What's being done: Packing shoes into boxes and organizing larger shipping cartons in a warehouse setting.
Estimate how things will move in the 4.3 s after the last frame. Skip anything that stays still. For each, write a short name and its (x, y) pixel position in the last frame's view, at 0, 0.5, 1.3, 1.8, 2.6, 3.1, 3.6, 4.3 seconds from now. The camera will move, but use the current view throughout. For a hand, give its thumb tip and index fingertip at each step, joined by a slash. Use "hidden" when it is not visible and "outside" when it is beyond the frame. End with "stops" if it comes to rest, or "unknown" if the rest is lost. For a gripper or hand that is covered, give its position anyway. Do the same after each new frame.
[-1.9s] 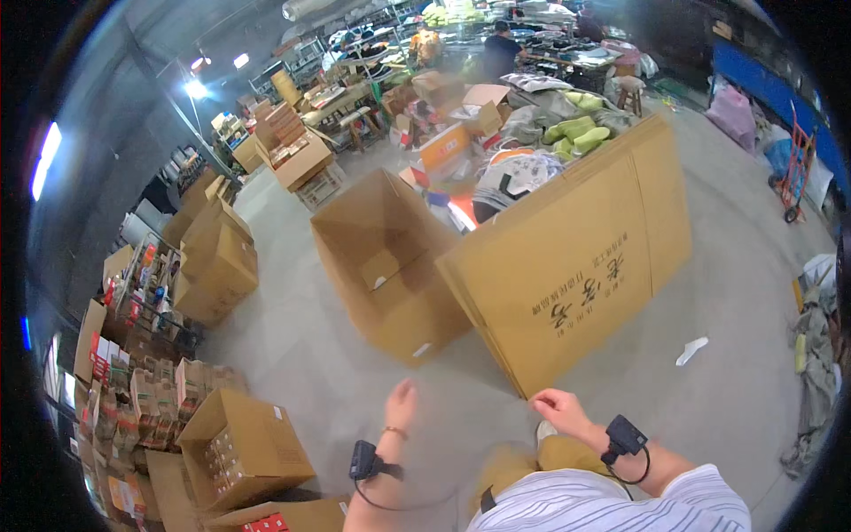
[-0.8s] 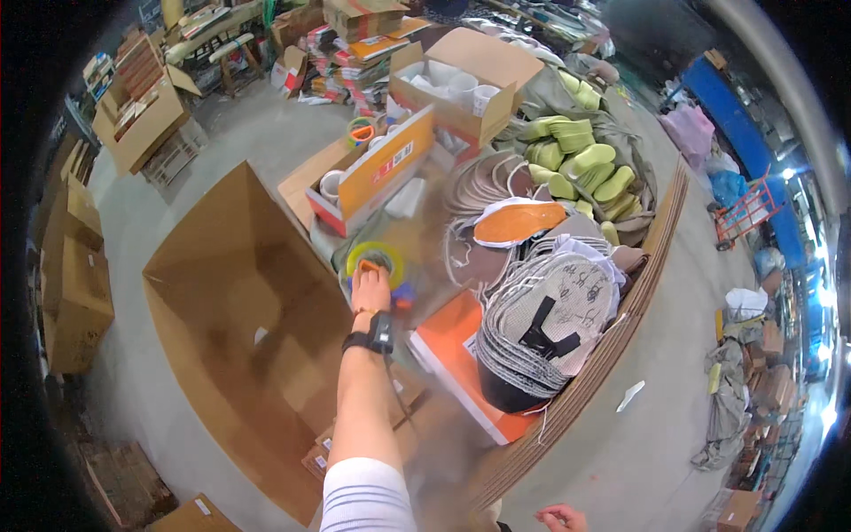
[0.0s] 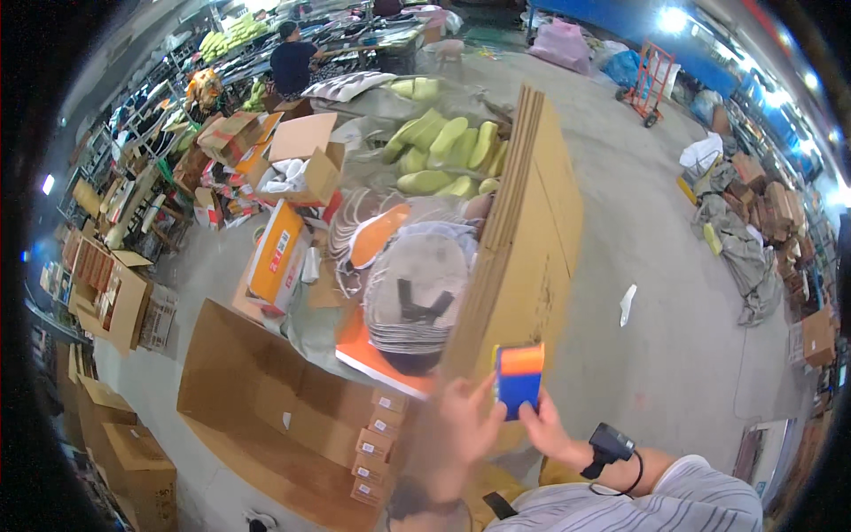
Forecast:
blue and orange tape dispenser: (519, 379) (640, 378) (716, 402) (696, 397) (695, 393) (696, 396) (688, 461) (756, 324)
large printed shipping carton: (532, 259) (548, 301) (661, 460) (659, 501) (619, 488) (626, 490) (647, 518) (656, 512)
left hand: (497, 412)/(483, 379) (474, 407)/(451, 390) outside outside (657, 468)/(633, 481) (663, 469)/(646, 473) (678, 521)/(667, 521) (706, 493)/(697, 495)
right hand: (519, 404)/(517, 388) (647, 382)/(647, 372) (724, 410)/(719, 406) (724, 406)/(706, 396) (714, 399)/(699, 390) (713, 404)/(702, 394) (692, 459)/(697, 455) (751, 336)/(748, 328)

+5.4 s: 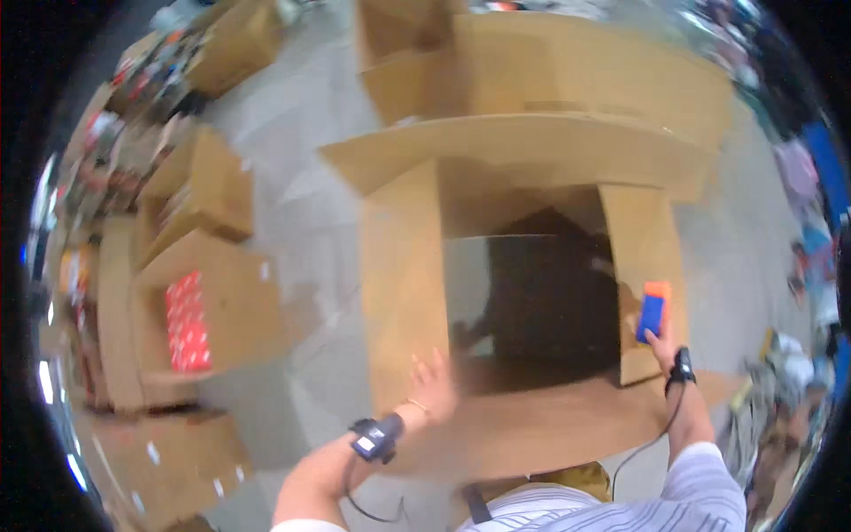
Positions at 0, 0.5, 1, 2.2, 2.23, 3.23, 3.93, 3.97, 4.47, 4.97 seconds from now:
blue and orange tape dispenser: (653, 313) (659, 318) (593, 290) (502, 291) (501, 292) (514, 291) (729, 286) (727, 289) (702, 289) (671, 273)
large printed shipping carton: (519, 293) (549, 294) (535, 258) (467, 270) (467, 270) (506, 276) (567, 283) (569, 282) (550, 286) (442, 330)
left hand: (451, 391)/(433, 349) (468, 478)/(496, 431) (461, 324)/(445, 309) (473, 284)/(484, 289) (469, 283)/(479, 288) (416, 287)/(396, 258) (546, 280)/(529, 251) (545, 280)/(529, 251) (448, 275)/(421, 268) (252, 424)/(255, 419)
right hand: (648, 335)/(665, 305) (654, 335)/(670, 310) (606, 294)/(597, 279) (509, 292)/(507, 276) (508, 292)/(506, 275) (530, 299)/(526, 275) (722, 290)/(722, 279) (720, 292)/(722, 281) (694, 286)/(689, 288) (664, 280)/(662, 294)

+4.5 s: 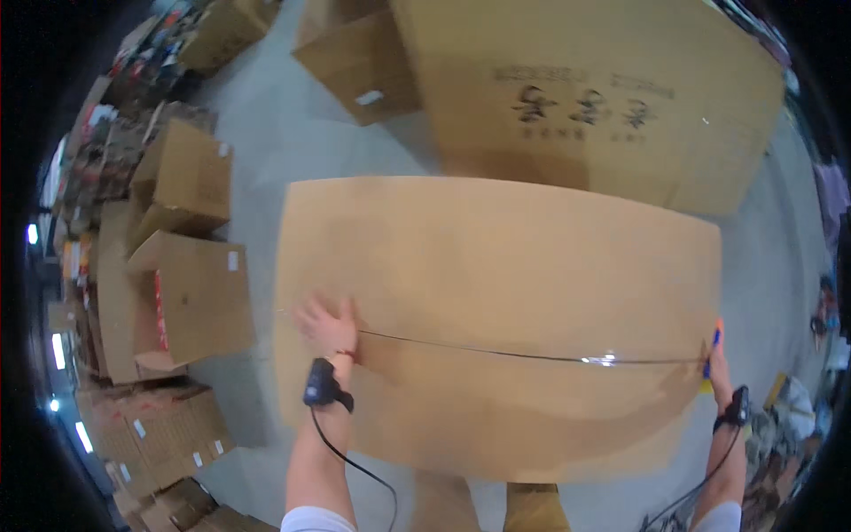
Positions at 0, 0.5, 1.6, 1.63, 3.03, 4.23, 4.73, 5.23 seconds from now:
blue and orange tape dispenser: (714, 350) (673, 350) (165, 11) (169, 12) outside outside stops
large printed shipping carton: (495, 326) (318, 382) hidden hidden outside outside stops
left hand: (344, 308)/(310, 298) (168, 439)/(174, 432) unknown
right hand: (704, 345)/(698, 343) (657, 362)/(650, 378) (168, 23)/(175, 36) (170, 23)/(177, 36) outside outside outside outside

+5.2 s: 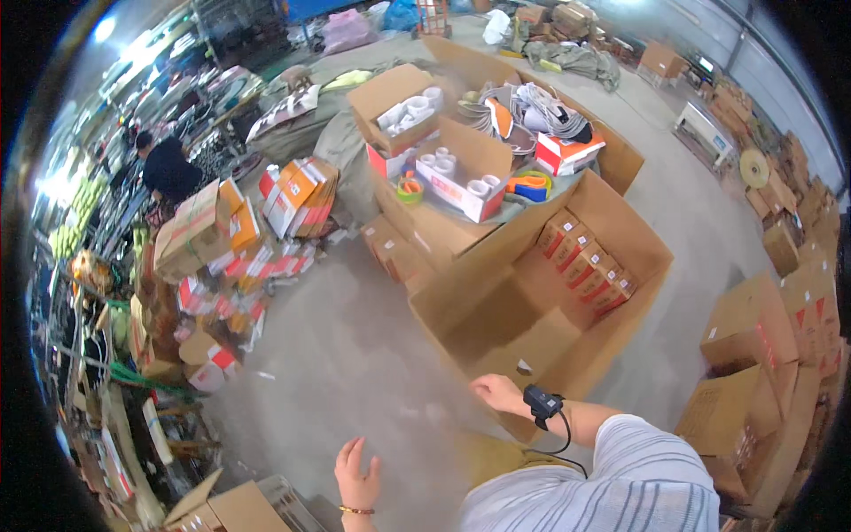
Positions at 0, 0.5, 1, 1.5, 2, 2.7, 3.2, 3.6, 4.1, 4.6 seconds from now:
blue and orange tape dispenser: (529, 188) (529, 188) (540, 185) (537, 184) (544, 212) (454, 212) (447, 213) stops
roll of white printed labels: (479, 189) (479, 189) (479, 189) (479, 189) (450, 178) (427, 200) (434, 198) (428, 198) (443, 176) (469, 173)
white printed label sheet: hidden hidden hidden hidden hidden hidden hidden (426, 191) (475, 190) (461, 217)
left hand: (377, 460)/(362, 442) (350, 369)/(347, 352) (365, 250)/(371, 238) (443, 175)/(447, 164) (433, 162)/(434, 161) (407, 182)/(408, 182) (418, 180)/(419, 178) (423, 180)/(424, 181) (427, 150)/(427, 156) (445, 211)/(458, 208)
right hand: (478, 389)/(474, 386) (480, 284)/(478, 283) (545, 204)/(545, 190) (530, 196)/(531, 189) (535, 220)/(548, 218) (445, 203)/(458, 198) (434, 171)/(448, 164) (430, 183)/(436, 184) (493, 182)/(492, 188) (483, 214)/(483, 217)

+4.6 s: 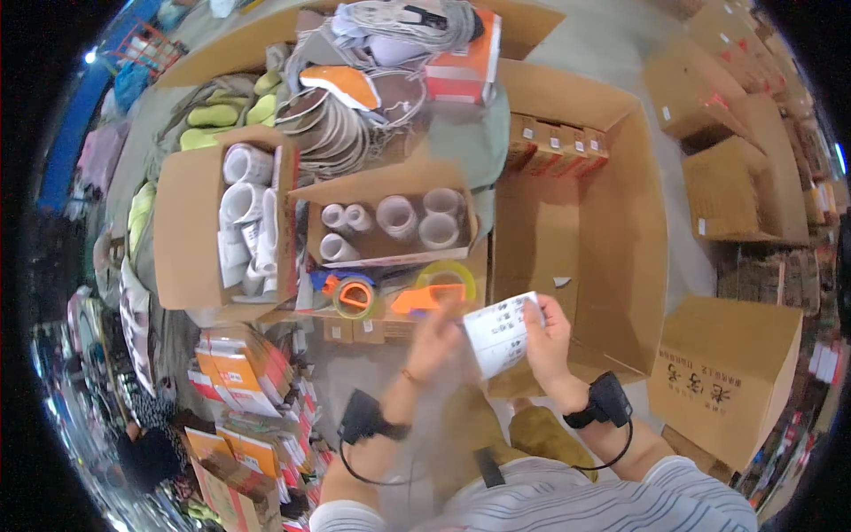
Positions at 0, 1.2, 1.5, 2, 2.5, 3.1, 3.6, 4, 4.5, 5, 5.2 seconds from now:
white printed label sheet: (503, 334) (378, 391) (409, 400) (586, 493) (548, 511) outside (408, 513) (399, 491) (394, 458) (375, 408) (378, 408)
blue pen: hidden (435, 290) (498, 399) (597, 478) outside outside outside outside (548, 522) (532, 421) (474, 349)
left hand: (461, 329)/(460, 298) (363, 396)/(371, 372) (387, 413)/(404, 374) (551, 526)/(506, 457) outside/(537, 492) outside/(439, 517) (390, 531)/(404, 487) (369, 508)/(392, 459) (350, 472)/(375, 428) (342, 418)/(361, 381) (358, 411)/(374, 392)
right hand: (526, 306)/(521, 304) (409, 302)/(408, 294) (467, 390)/(465, 383) (578, 498)/(589, 481) outside outside outside (462, 522)/(444, 527) (494, 504)/(479, 516) (487, 410)/(473, 412) (455, 348)/(459, 343)

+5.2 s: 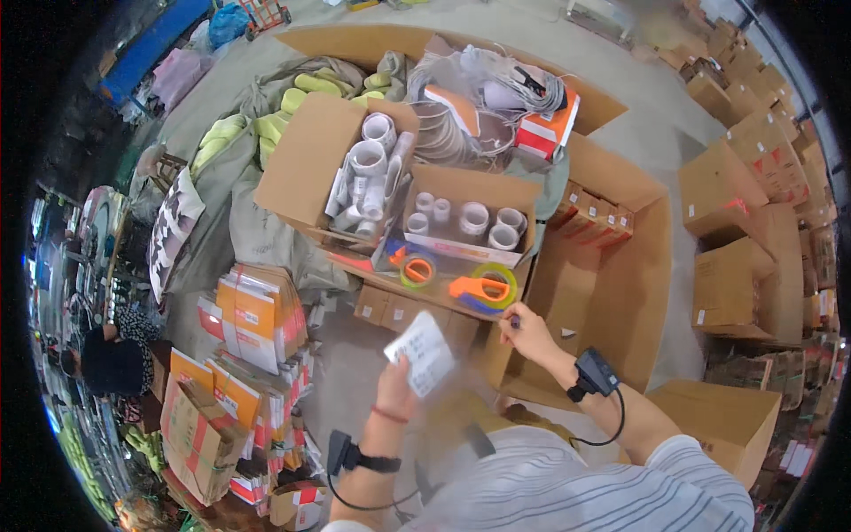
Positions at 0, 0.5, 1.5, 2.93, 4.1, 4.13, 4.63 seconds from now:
large printed shipping carton: (718, 423) (718, 423) (718, 423) (718, 423) (727, 459) (728, 458) (759, 437)
white printed label sheet: (420, 354) (413, 392) (486, 358) (740, 461) (745, 455) (746, 453) (743, 362)
left hand: (404, 350)/(420, 340) (391, 386)/(377, 370) (482, 364)/(484, 356) (730, 471)/(738, 461) (728, 470)/(743, 459) (729, 467)/(745, 456) (722, 388)/(745, 368)
right hand: (502, 316)/(503, 316) (469, 250)/(477, 245) (499, 369)/(501, 355) (710, 517)/(712, 511) (674, 530)/outside (676, 527)/(676, 531) (751, 453)/(751, 459)

